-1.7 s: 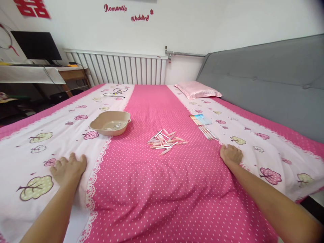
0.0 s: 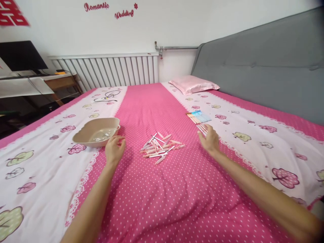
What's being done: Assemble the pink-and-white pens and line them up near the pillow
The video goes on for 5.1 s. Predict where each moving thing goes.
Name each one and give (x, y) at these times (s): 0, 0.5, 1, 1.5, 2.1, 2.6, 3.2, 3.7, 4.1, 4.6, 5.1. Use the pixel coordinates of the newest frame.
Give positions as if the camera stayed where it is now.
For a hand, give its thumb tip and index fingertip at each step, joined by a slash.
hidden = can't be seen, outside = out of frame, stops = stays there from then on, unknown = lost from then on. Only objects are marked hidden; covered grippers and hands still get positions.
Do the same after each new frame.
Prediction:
translucent pink pen grip section: (160, 135) (160, 135) (156, 132) (152, 131) (143, 131) (143, 131) (149, 133) stops
white pen refill: (152, 138) (152, 138) (152, 138) (152, 138) (152, 138) (154, 138) (158, 121) (158, 120) (156, 122) (154, 122) (151, 128)
left hand: (125, 139)/(125, 138) (143, 124)/(142, 123) (146, 132)/(147, 130) (150, 135)/(154, 128) (145, 130)/(145, 131) (145, 130)/(146, 132) (150, 132)/(151, 135) (152, 134)/(152, 138) (152, 134)/(153, 138) (152, 134)/(153, 139) (152, 133)/(153, 136)
right hand: (199, 131)/(203, 124) (159, 131)/(159, 127) (156, 132)/(156, 132) (149, 130)/(153, 129) (153, 133)/(152, 135) (153, 135)/(156, 139) (158, 119)/(162, 113) (159, 118)/(162, 112) (156, 120)/(159, 112) (155, 120)/(156, 113) (151, 124)/(149, 120)

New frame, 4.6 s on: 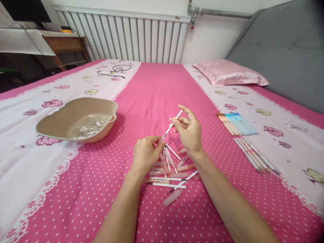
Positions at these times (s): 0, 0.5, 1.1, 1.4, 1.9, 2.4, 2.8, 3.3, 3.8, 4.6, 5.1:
translucent pink pen grip section: (162, 140) (161, 138) (152, 130) (145, 129) (146, 129) (146, 130) (147, 130) (159, 137) (166, 141) (165, 139) (163, 137)
white pen refill: (173, 122) (164, 131) (151, 122) (142, 121) (143, 121) (144, 121) (145, 122) (161, 129) (170, 133) (166, 133) hidden
pink-and-white patterned pen barrel: (163, 161) (163, 161) (163, 161) (163, 161) (162, 160) (158, 155) (163, 129) (177, 115) (181, 113) (170, 118) (167, 118)
left hand: (164, 141)/(163, 148) (165, 140)/(164, 143) (157, 133)/(155, 129) (151, 130)/(147, 126) (151, 131)/(148, 128) (152, 131)/(148, 129) (153, 132)/(150, 129) (164, 140)/(162, 135) (170, 144)/(170, 140) (169, 142)/(169, 137) (168, 141)/(167, 136)
right hand: (174, 119)/(179, 105) (166, 125)/(163, 115) (168, 124)/(167, 116) (162, 137)/(157, 133) (157, 165)/(166, 157) (163, 160)/(161, 158) (162, 132)/(160, 126) (176, 115)/(178, 112) (182, 112)/(183, 109) (169, 119)/(171, 115) (164, 124)/(166, 117)

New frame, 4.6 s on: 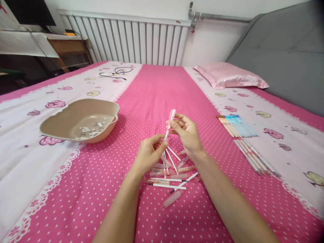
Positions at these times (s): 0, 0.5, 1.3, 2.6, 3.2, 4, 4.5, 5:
pink-and-white patterned pen barrel: (171, 119) (168, 120) (168, 120) (169, 121) (166, 120) (163, 119) (167, 121) (164, 120)
left hand: (169, 143)/(170, 138) (169, 142)/(168, 137) (170, 142)/(168, 140) (171, 143)/(169, 144) (169, 140)/(169, 147) (166, 139)/(168, 144) stops
right hand: (170, 121)/(172, 116) (165, 125)/(167, 119) (163, 131)/(166, 124) (162, 135)/(162, 122) (164, 131)/(161, 121) (166, 128)/(162, 120) (163, 134)/(163, 122) (165, 128)/(161, 122)

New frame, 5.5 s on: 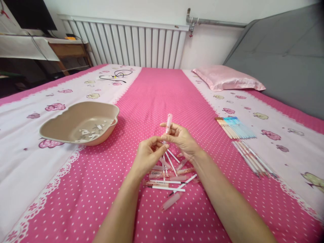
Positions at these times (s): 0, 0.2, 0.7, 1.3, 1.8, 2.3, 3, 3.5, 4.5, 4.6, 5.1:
translucent pink pen grip section: (166, 142) (163, 140) (163, 140) (164, 146) (164, 146) (163, 145) (161, 141) (160, 141) (156, 138) (155, 139) (157, 136)
pink-and-white patterned pen barrel: (169, 125) (164, 122) (165, 124) (165, 123) (164, 123) (164, 124) (162, 124) (161, 124) (148, 122) (143, 122) (143, 121)
left hand: (171, 145)/(167, 144) (168, 142)/(168, 143) (169, 143)/(168, 145) (164, 140)/(172, 146) (166, 142)/(170, 147) (167, 143)/(166, 152) (165, 142)/(164, 145) (163, 142)/(162, 144) (162, 136)/(160, 141) (159, 134)/(158, 139) (158, 134)/(157, 130)
right hand: (161, 138)/(161, 125) (164, 133)/(161, 123) (163, 134)/(159, 125) (165, 133)/(159, 125) (164, 135)/(160, 128) (163, 135)/(159, 127) (160, 135)/(158, 128) (158, 136)/(157, 129) (160, 131)/(154, 128) (158, 133)/(153, 131) (157, 140)/(158, 137)

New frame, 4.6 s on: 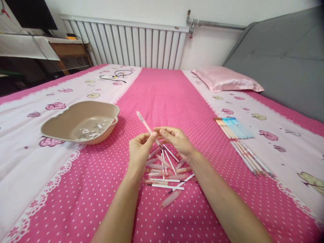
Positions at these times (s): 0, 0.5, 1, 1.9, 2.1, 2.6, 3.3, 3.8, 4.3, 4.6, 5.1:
translucent pink pen grip section: (154, 138) (156, 135) (212, 152) (267, 158) (266, 157) (265, 157) (264, 156) hidden hidden hidden hidden
pink-and-white patterned pen barrel: (143, 121) (143, 121) (204, 131) (267, 147) stops
left hand: (158, 133)/(158, 138) (158, 133)/(157, 130) (121, 166)/(126, 160) (133, 176)/(129, 170) (133, 174)/(129, 169) stops
right hand: (158, 132)/(153, 130) (156, 139)/(158, 136) (213, 152)/(210, 145) (275, 163)/(270, 159) (273, 162)/(268, 158) (277, 163)/(269, 158) (276, 164)/(268, 158) (272, 161)/(266, 154) (265, 160)/(256, 153) (265, 160)/(256, 153) (261, 160)/(256, 150)

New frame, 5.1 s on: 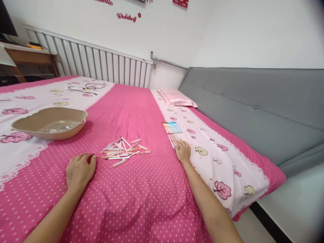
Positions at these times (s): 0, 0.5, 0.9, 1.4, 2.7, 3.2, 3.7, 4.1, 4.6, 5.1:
right hand: (177, 144)/(177, 140) (173, 145)/(173, 141) (174, 145)/(175, 140) (174, 145)/(177, 140) (174, 145)/(177, 141) (175, 145)/(177, 141) (177, 144)/(184, 138) stops

